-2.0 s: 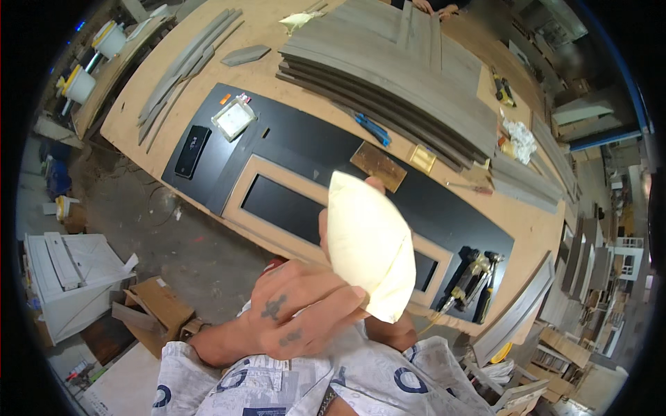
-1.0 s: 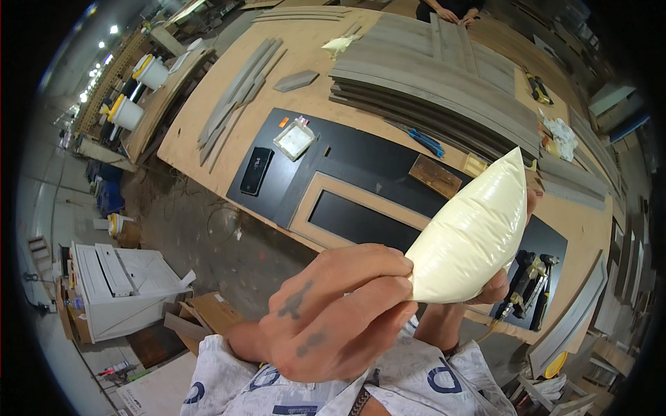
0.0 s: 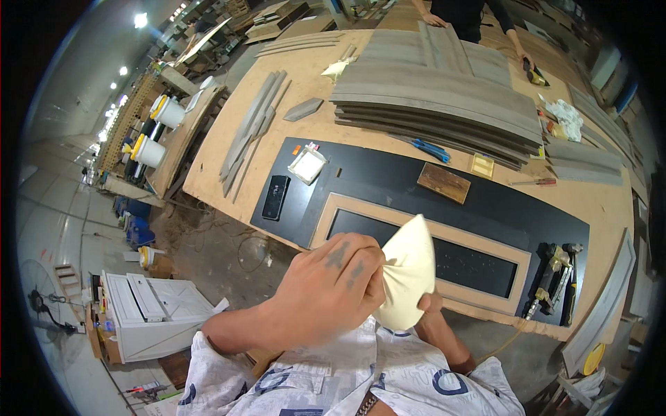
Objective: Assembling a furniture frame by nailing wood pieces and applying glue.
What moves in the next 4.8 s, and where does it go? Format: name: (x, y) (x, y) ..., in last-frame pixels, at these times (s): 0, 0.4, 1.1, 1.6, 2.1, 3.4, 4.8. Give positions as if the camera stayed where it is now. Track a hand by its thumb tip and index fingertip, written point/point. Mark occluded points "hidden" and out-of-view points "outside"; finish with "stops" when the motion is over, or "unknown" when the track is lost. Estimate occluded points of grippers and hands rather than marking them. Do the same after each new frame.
cream plastic bag of glue: (408, 275) (431, 271) (429, 278) (455, 280) (463, 317) (469, 296) (466, 278)
left hand: (371, 271)/(378, 258) (362, 260)/(369, 252) (361, 250)/(366, 245) (366, 278)/(352, 246) (407, 305)/(398, 267) (413, 257)/(397, 239) (370, 264)/(363, 247)
right hand: (422, 300)/(383, 254) (418, 319)/(431, 246) (407, 319)/(445, 244) (422, 317)/(481, 250) (438, 322)/(513, 296) (447, 318)/(521, 306) (430, 294)/(484, 236)

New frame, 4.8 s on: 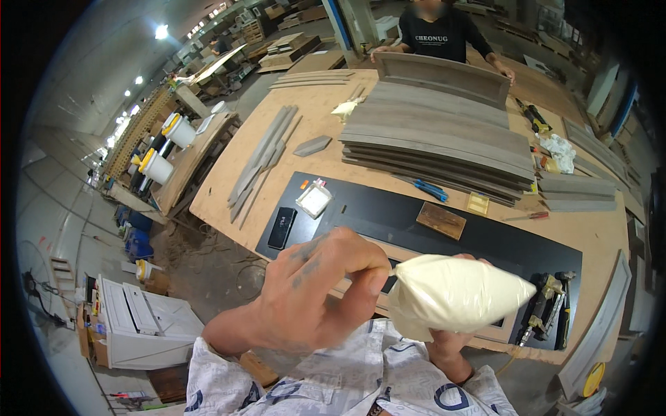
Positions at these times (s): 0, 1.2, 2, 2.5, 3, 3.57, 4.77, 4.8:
cream plastic bag of glue: (456, 294) (432, 300) (433, 287) (395, 276) (378, 271) (396, 289) (345, 316) (340, 308)
left hand: (379, 277)/(374, 262) (388, 259)/(382, 257) (248, 237)/(251, 238) (267, 257)/(269, 257) (269, 255)/(271, 254) (222, 246)/(230, 241) (301, 335)/(313, 297) (292, 330)/(299, 295)
right hand: (426, 313)/(473, 264) (451, 322)/(423, 263) (455, 290)/(430, 259) (409, 279)/(407, 255) (390, 273)/(393, 252) (415, 295)/(397, 263) (394, 330)/(372, 272) (402, 320)/(373, 267)

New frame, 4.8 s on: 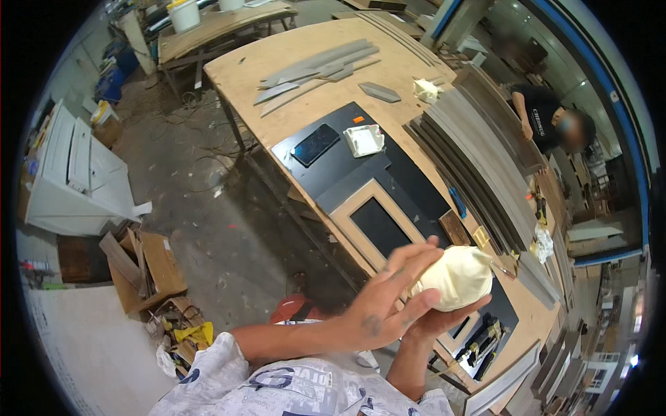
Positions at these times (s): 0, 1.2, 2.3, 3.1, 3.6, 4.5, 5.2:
cream plastic bag of glue: (455, 278) (380, 223) (390, 206) (404, 197) (412, 205) (437, 238) (456, 270)
left hand: (429, 288)/(425, 249) (278, 165)/(281, 175) (276, 167)/(281, 176) (273, 166)/(279, 178) (273, 167)/(280, 179) (279, 306)/(277, 313) (285, 323)/(281, 338)
right hand: (491, 305)/(471, 251) (376, 227)/(391, 214) (385, 209)/(399, 196) (400, 197)/(411, 187) (408, 206)/(419, 197) (431, 239)/(447, 231) (451, 271)/(465, 264)

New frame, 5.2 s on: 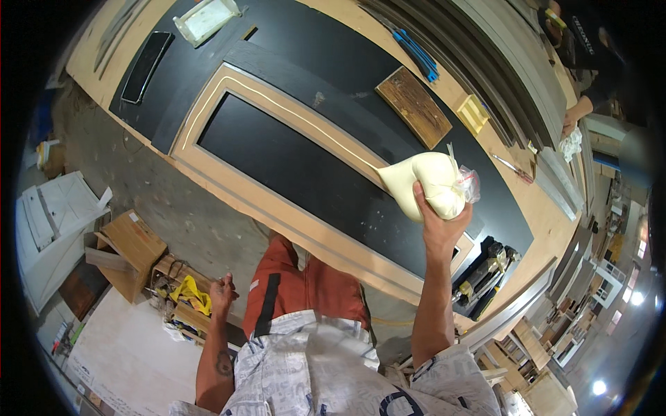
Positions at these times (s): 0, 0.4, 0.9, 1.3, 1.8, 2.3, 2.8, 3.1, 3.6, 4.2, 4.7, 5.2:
cream plastic bag of glue: (425, 183) (449, 209) (471, 234) (481, 251) (491, 265) (484, 281) (463, 306) (452, 314) (434, 300) (397, 271) (338, 232) (273, 191)
left hand: (228, 272)/(231, 288) (237, 272)/(238, 288) (244, 282)/(245, 290) (248, 283)/(248, 287) (246, 279)/(246, 282) (239, 272)/(240, 276) (235, 265)/(235, 268) (234, 267)/(233, 268) (224, 279)/(226, 283) (208, 285)/(213, 289) (207, 293)/(213, 296) (214, 301)/(220, 303)
right hand: (413, 187)/(444, 171) (438, 210)/(462, 197) (460, 234)/(482, 222) (471, 249)/(492, 238) (486, 262)/(503, 255) (476, 278)/(497, 272) (455, 304)/(475, 300) (445, 310)/(466, 307) (426, 300)/(455, 291) (390, 270)/(425, 258) (337, 230)/(372, 209) (275, 187)/(297, 160)

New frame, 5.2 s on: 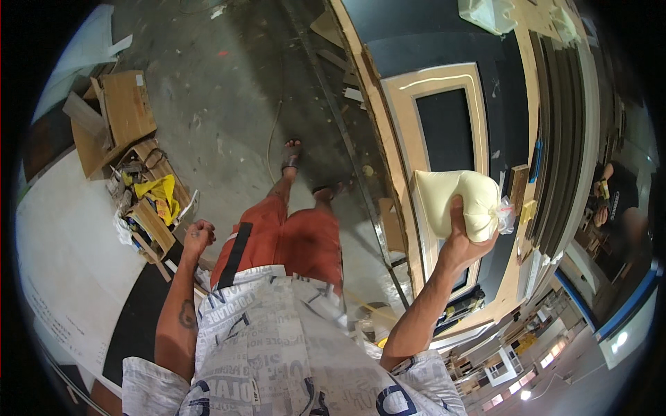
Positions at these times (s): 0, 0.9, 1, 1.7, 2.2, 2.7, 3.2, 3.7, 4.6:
cream plastic bag of glue: (459, 203) (456, 119) (458, 117) (552, 210) (526, 146) (517, 34) (491, 15) stops
long grey wood-grain panel: hidden hidden hidden (582, 149) (582, 149) (582, 149) (582, 149) (582, 149) (563, 144)
left hand: (208, 225)/(212, 230) (214, 235)/(218, 239) (214, 235)/(219, 239) (238, 156)/(241, 164) (520, 82)/(509, 107) (510, 6)/(512, 18) outside (642, 254)/(634, 230) (438, 159)/(418, 135)
right hand: (455, 197)/(480, 192) (452, 114)/(473, 102) (453, 111)/(475, 100) (569, 223)/(550, 170) (537, 176)/(512, 121) (538, 70)/(503, 44) (480, 190)/(456, 176) (592, 200)/(580, 173) (559, 212)/(547, 203)

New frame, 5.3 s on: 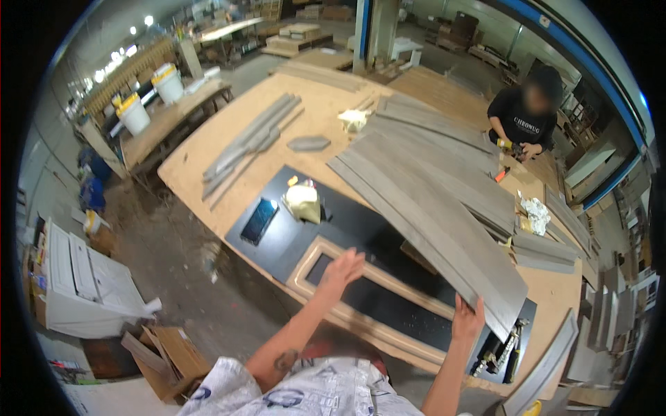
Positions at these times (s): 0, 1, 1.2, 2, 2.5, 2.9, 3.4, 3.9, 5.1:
long grey wood-grain panel: (442, 229) (392, 307) (389, 303) (395, 318) (394, 314) (390, 313) (382, 307) (385, 307) (390, 314)
left hand: (344, 257)/(355, 254) (305, 290)/(310, 285) (303, 284)/(306, 282) (288, 279)/(293, 276) (293, 280)/(297, 275) (292, 281)/(295, 279) (260, 282)/(266, 282) (281, 286)/(278, 289) (305, 250)/(293, 246)
right hand: (483, 298)/(479, 288) (476, 374)/(475, 364) (471, 368)/(471, 358) (454, 371)/(449, 365) (454, 364)/(449, 359) (452, 360)/(441, 359) (471, 357)/(459, 367) (480, 352)/(484, 353) (471, 345)/(478, 346)

